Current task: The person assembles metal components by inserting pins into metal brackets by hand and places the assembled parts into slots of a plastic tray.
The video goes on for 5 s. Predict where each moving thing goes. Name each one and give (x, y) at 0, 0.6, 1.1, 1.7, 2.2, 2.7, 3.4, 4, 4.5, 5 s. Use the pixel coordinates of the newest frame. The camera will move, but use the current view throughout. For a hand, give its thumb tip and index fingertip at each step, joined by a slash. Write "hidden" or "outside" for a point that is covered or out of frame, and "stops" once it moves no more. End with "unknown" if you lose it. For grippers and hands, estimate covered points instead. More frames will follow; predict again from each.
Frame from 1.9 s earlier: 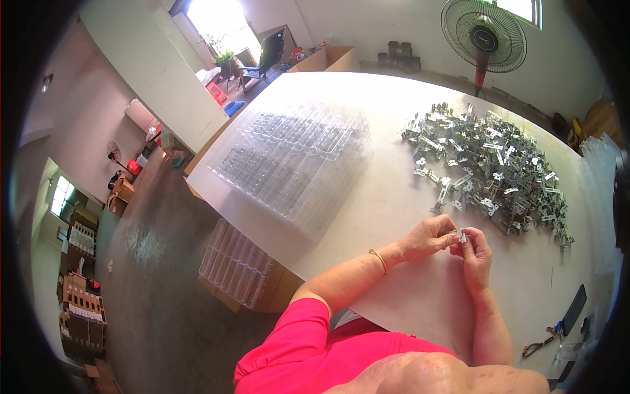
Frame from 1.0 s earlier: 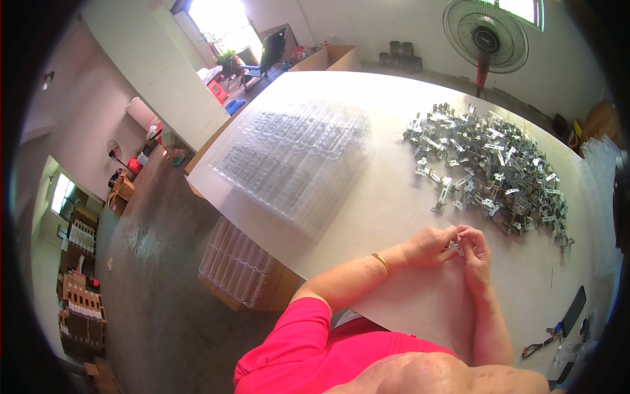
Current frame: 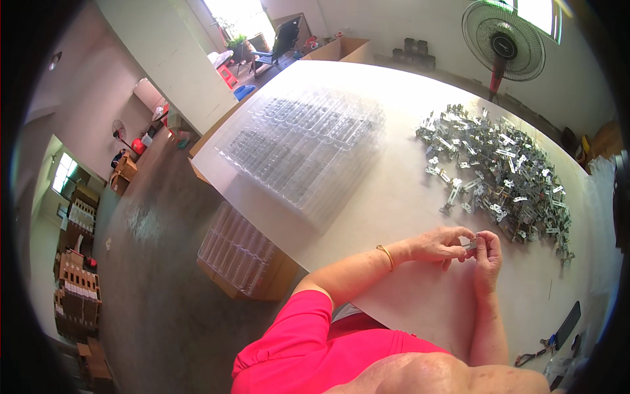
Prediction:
silver metal bracket: (469, 245) (464, 226) (465, 227) (456, 215) (463, 228) (463, 229) (469, 237) (469, 232) (473, 209) (475, 229)
thin metal pin: hidden (467, 238) (466, 237) (463, 230) (468, 233) (462, 240) (476, 233) (478, 229) stops
left hand: (462, 252)/(472, 235) (462, 240)/(469, 212) (460, 239)/(469, 213) (455, 221)/(462, 208) (455, 227)/(465, 217) (455, 237)/(465, 216) (462, 242)/(469, 233) (461, 241)/(461, 229) (465, 217)/(462, 209) (463, 237)/(463, 226)
right hand: (480, 238)/(478, 235) (469, 243)/(470, 239) (470, 241)/(472, 239) (469, 238)/(471, 235) (470, 242)/(473, 238) (466, 246)/(467, 244) (480, 238)/(476, 236) (482, 235)/(479, 234) (487, 232)/(484, 231) (482, 231)/(478, 231)

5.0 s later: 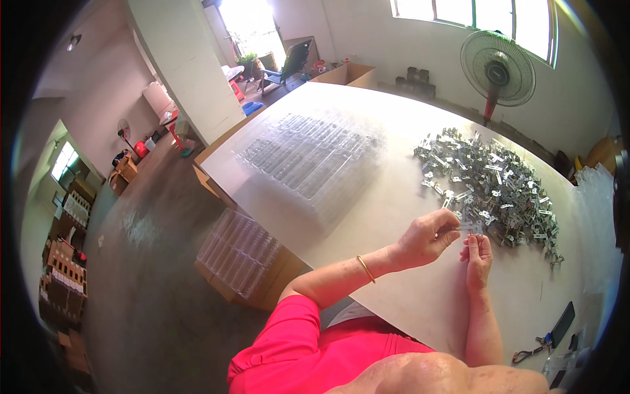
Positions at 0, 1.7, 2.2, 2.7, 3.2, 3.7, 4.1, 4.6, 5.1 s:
silver metal bracket: (466, 227) (273, 123) (256, 124) (247, 125) (251, 131) (251, 137) (250, 138) hidden hidden
thin metal pin: (471, 231) hidden (463, 242) (464, 242) (464, 245) (464, 246) (464, 244) (460, 244) (452, 242)
left hand: (456, 234)/(455, 225) (269, 130)/(267, 133) (253, 131)/(252, 133) (244, 128)/(240, 130) (249, 135)/(244, 136) (249, 139)/(245, 140) (247, 140)/(244, 140) (241, 128)/(240, 127) (382, 180)/(387, 175)

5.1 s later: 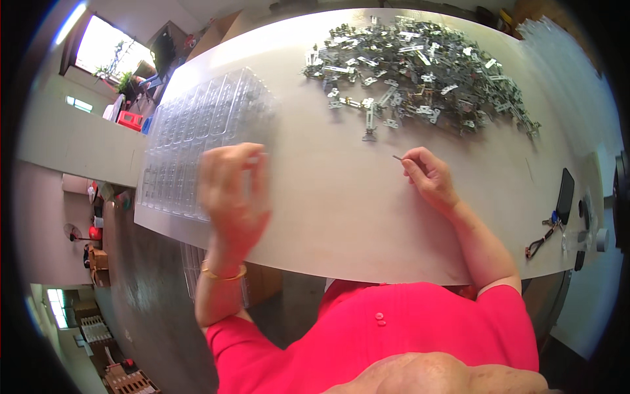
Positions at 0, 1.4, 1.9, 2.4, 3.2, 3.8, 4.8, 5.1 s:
thin metal pin: (398, 158) (400, 145) (401, 146) (407, 149) (416, 146) (401, 144) (400, 148) (412, 146)
silver metal bracket: (369, 118) (376, 142) (381, 149) (397, 149) (405, 162) (389, 142) (403, 160) (409, 169)
left hand: (258, 157)/(258, 151) (370, 143)/(375, 137) (378, 150)/(383, 144) (390, 153)/(390, 146) (403, 164)/(401, 156) (377, 142)/(381, 142) (394, 161)/(394, 158) (398, 167)/(398, 165)
right hand: (406, 163)/(406, 162) (407, 153)/(405, 155) (408, 154)/(406, 155) (412, 154)/(409, 147) (414, 153)/(413, 150) (408, 155)/(405, 151) (411, 157)/(403, 154) (412, 154)/(409, 156)

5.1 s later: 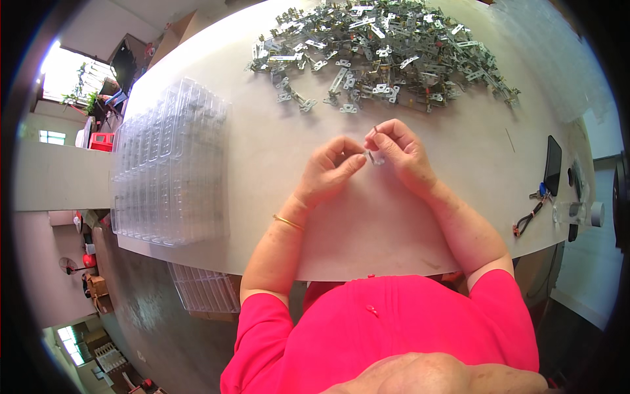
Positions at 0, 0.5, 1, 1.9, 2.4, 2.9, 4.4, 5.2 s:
thin metal pin: (375, 130) (363, 147) (377, 125) (360, 141) (360, 143) (366, 138) stops
silver metal bracket: (373, 156) (340, 158) (349, 131) (347, 138) (353, 143) (356, 149) (356, 142) (353, 141)
left hand: (361, 155)/(361, 152) (340, 139)/(348, 145) (339, 137)/(347, 119) (344, 141)/(346, 146) (350, 148)/(347, 150) (360, 154)/(353, 154) (351, 145)/(352, 152) (356, 149)/(349, 148)
right hand: (375, 139)/(373, 141) (367, 155)/(369, 151) (381, 130)/(376, 128) (364, 149)/(362, 145) (366, 150)/(363, 140) (368, 146)/(369, 142) (370, 142)/(367, 141) (373, 141)/(368, 135)

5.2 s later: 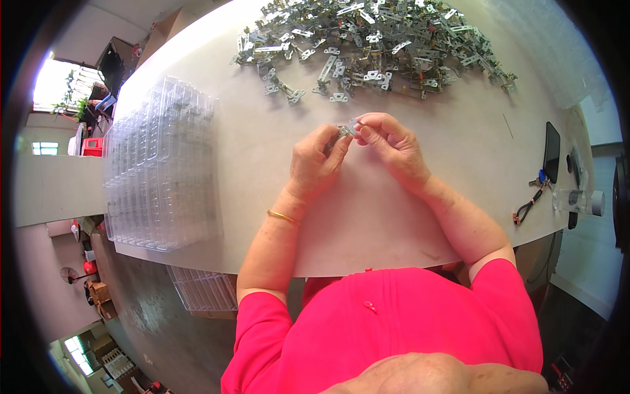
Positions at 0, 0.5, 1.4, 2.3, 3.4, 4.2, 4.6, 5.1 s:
thin metal pin: (358, 123) (369, 112) (352, 135) (373, 113) (389, 112) (389, 121) (365, 125) (350, 128)
silver metal bracket: (345, 131) (350, 130) (347, 123) (342, 123) (105, 159) (119, 150) hidden hidden
left hand: (349, 139)/(342, 138) (349, 147)/(348, 136) (344, 138)/(340, 124) (337, 136)/(331, 130) (106, 166)/(105, 170) (116, 157)/(115, 161) (89, 146)/(88, 146) (294, 126)/(288, 118)
right hand: (366, 131)/(361, 125) (373, 121)/(366, 117) (361, 141)/(361, 138) (376, 124)/(373, 125) (394, 119)/(391, 119) (393, 127)/(389, 128) (372, 130)/(371, 129) (360, 135)/(359, 134)

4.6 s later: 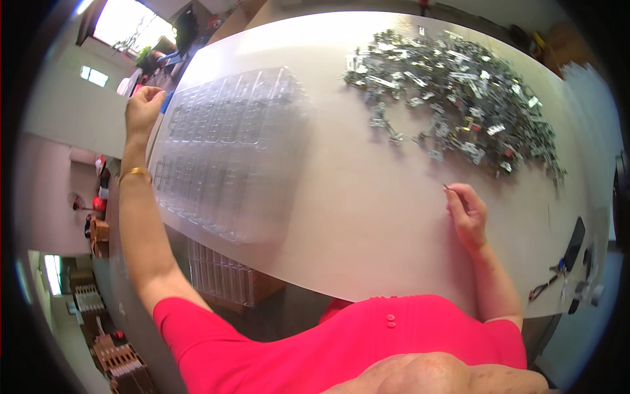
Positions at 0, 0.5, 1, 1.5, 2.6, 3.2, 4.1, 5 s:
thin metal pin: (446, 186) (436, 186) (434, 185) (441, 177) (435, 183) (431, 190) (437, 185) (432, 188)
silver metal bracket: (388, 130) (388, 130) (385, 120) (407, 181) (416, 188) (430, 192) (417, 188) (435, 199)
left hand: (162, 93)/(160, 92) (399, 170)/(398, 161) (396, 141)/(397, 135) (388, 172)/(389, 172) (416, 175)/(421, 181) (424, 191)/(422, 190) (416, 177)/(421, 182) (429, 196)/(423, 191)
right hand: (451, 192)/(449, 191) (441, 194)/(440, 193) (439, 194)/(438, 194) (445, 187)/(442, 188) (442, 197)/(441, 190) (439, 200)/(438, 190) (441, 195)/(440, 193) (446, 198)/(436, 194)

